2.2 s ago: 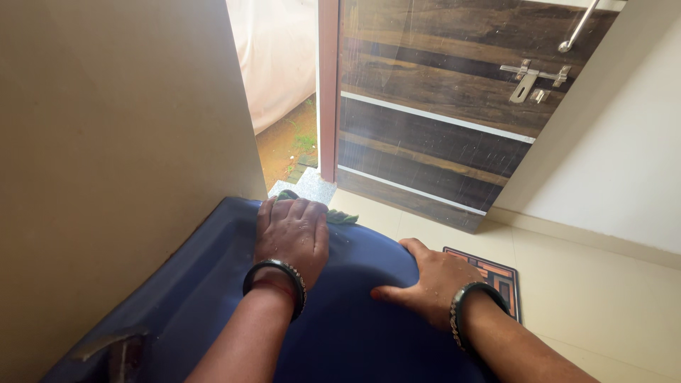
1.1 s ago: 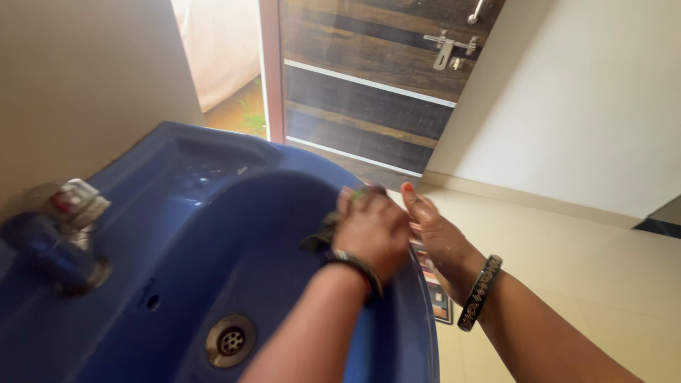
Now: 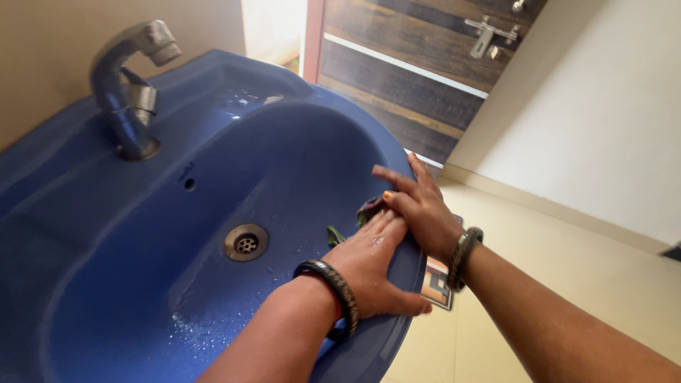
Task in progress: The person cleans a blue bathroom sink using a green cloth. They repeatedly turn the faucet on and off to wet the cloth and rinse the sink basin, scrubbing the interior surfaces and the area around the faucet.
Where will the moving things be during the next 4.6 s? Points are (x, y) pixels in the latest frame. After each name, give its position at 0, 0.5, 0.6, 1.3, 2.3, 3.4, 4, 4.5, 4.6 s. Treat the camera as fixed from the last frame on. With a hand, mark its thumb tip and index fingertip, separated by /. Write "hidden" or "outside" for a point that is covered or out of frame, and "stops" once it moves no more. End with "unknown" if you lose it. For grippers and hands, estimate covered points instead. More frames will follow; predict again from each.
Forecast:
green and grey cleaning cloth: (364, 218) (291, 315) (252, 381) outside outside outside outside outside outside
left hand: (424, 314)/(406, 214) (164, 368)/(166, 365) outside/(63, 374) outside outside outside outside outside outside
right hand: (389, 196)/(377, 179) (336, 300)/(320, 292) (286, 378)/(272, 350) outside outside outside outside outside outside

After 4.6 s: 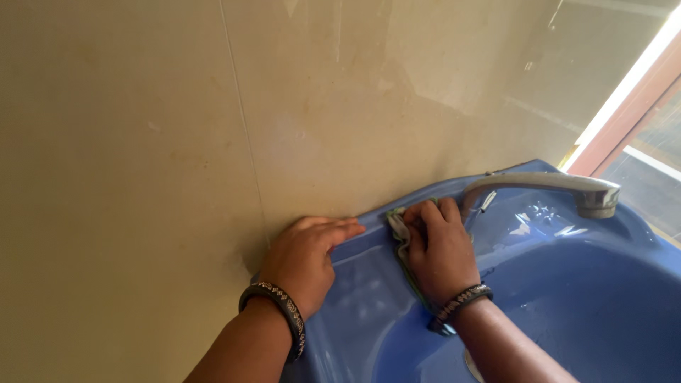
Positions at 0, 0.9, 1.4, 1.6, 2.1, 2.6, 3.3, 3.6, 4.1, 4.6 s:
green and grey cleaning cloth: (403, 245) (400, 280) (319, 327) (352, 339) (460, 279) (540, 269) (563, 273) (620, 377) (597, 359) (647, 370)
left hand: (321, 254)/(357, 231) (322, 250)/(362, 223) (306, 249)/(346, 227) (310, 243)/(350, 224) (385, 228)/(411, 210) (529, 213)/(544, 210) (527, 285)/(528, 257) (619, 297)/(595, 314) (644, 284)/(613, 287) outside/(675, 301)
right hand: (412, 232)/(411, 222) (408, 255)/(406, 238) (323, 304)/(327, 297) (354, 302)/(361, 292) (506, 255)/(503, 248) (538, 215)/(520, 215) (526, 307)/(516, 296) (631, 313)/(607, 287) (617, 285)/(589, 283) (648, 354)/(621, 329)

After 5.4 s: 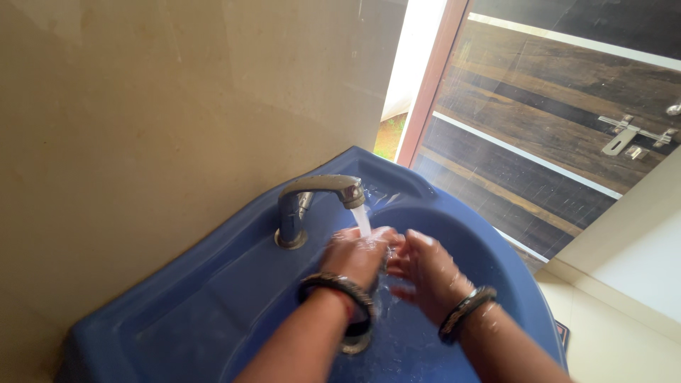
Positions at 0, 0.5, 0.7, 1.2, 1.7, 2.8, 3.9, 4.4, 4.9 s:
green and grey cleaning cloth: (379, 282) (347, 280) (382, 269) (357, 267) (354, 279) (363, 240) (316, 188) (317, 213) (284, 283)
left hand: (387, 237)/(387, 240) (338, 225)/(365, 238) (377, 228)/(386, 226) (343, 223)/(339, 207) (337, 225)/(340, 213) (328, 210)/(340, 203) (287, 204)/(292, 189) (271, 222)/(273, 187) (197, 276)/(215, 256)
right hand: (391, 241)/(383, 256) (386, 215)/(365, 225) (407, 217)/(390, 220) (358, 232)/(343, 240) (352, 285)/(338, 273) (344, 246)/(335, 253) (311, 202)/(314, 194) (304, 203)/(307, 205) (277, 228)/(274, 253)

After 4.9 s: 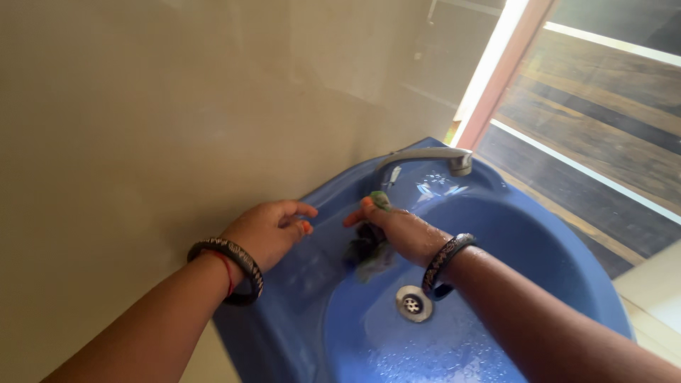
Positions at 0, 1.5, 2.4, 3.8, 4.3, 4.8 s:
green and grey cleaning cloth: (370, 243) (282, 250) (318, 243) (292, 274) outside (298, 312)
left hand: (303, 227)/(312, 215) (186, 250)/(202, 238) (248, 242)/(272, 215) (290, 248)/(302, 235) (278, 280)/(286, 246) (262, 237)/(287, 223)
right hand: (369, 193)/(360, 217) (184, 293)/(210, 237) (291, 259)/(318, 220) (230, 354)/(242, 281) outside/(324, 336) (260, 349)/(316, 294)

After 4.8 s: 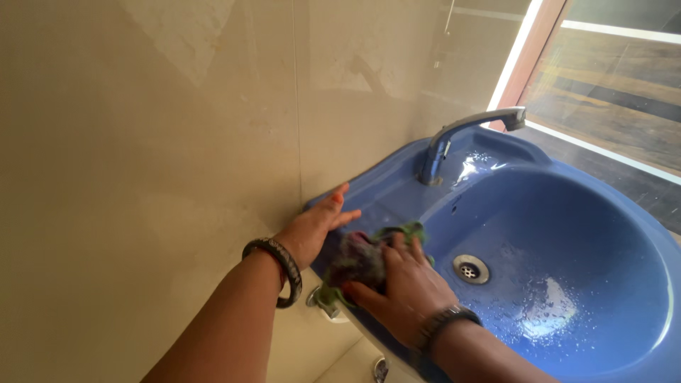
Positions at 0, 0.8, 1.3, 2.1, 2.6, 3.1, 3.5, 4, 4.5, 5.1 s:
green and grey cleaning cloth: (370, 259) (380, 278) (493, 373) (417, 212) (351, 229) (389, 192) (357, 215) (367, 186) (360, 198) (403, 171)
left hand: (338, 191)/(346, 185) (374, 230)/(368, 210) (407, 254)/(403, 240) (339, 216)/(342, 212) (325, 184)/(334, 167) (332, 186)/(341, 170) (332, 186)/(343, 169) (340, 192)/(352, 174) (334, 193)/(343, 179) (371, 171)/(379, 147)
right hand: (343, 289)/(382, 245) (362, 333)/(394, 252) outside/(519, 382) (379, 224)/(404, 194) (352, 262)/(332, 233) (363, 208)/(392, 158) (345, 233)/(361, 190) (345, 225)/(355, 177) (342, 234)/(358, 187) (403, 190)/(413, 166)

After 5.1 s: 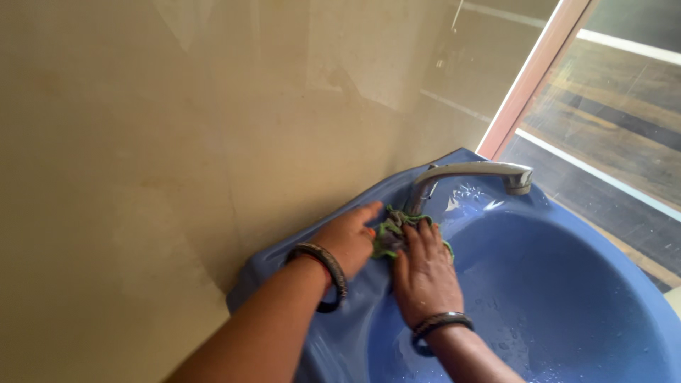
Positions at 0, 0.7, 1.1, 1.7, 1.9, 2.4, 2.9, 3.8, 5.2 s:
green and grey cleaning cloth: (402, 232) (437, 199) (444, 202) (461, 214) (441, 224) (502, 214) (436, 267) (472, 268) outside
left hand: (368, 232)/(379, 205) (411, 226)/(408, 195) (414, 226)/(406, 198) (425, 229)/(413, 203) (426, 231)/(412, 204) (420, 230)/(404, 206) (420, 228)/(405, 205) (427, 225)/(415, 199) (443, 278)/(442, 275)
right hand: (400, 254)/(413, 226) (426, 215)/(425, 195) (449, 209)/(458, 189) (471, 243)/(461, 197) (453, 247)/(430, 204) (494, 246)/(497, 199) (395, 332)/(408, 268) (443, 293)/(462, 267) outside

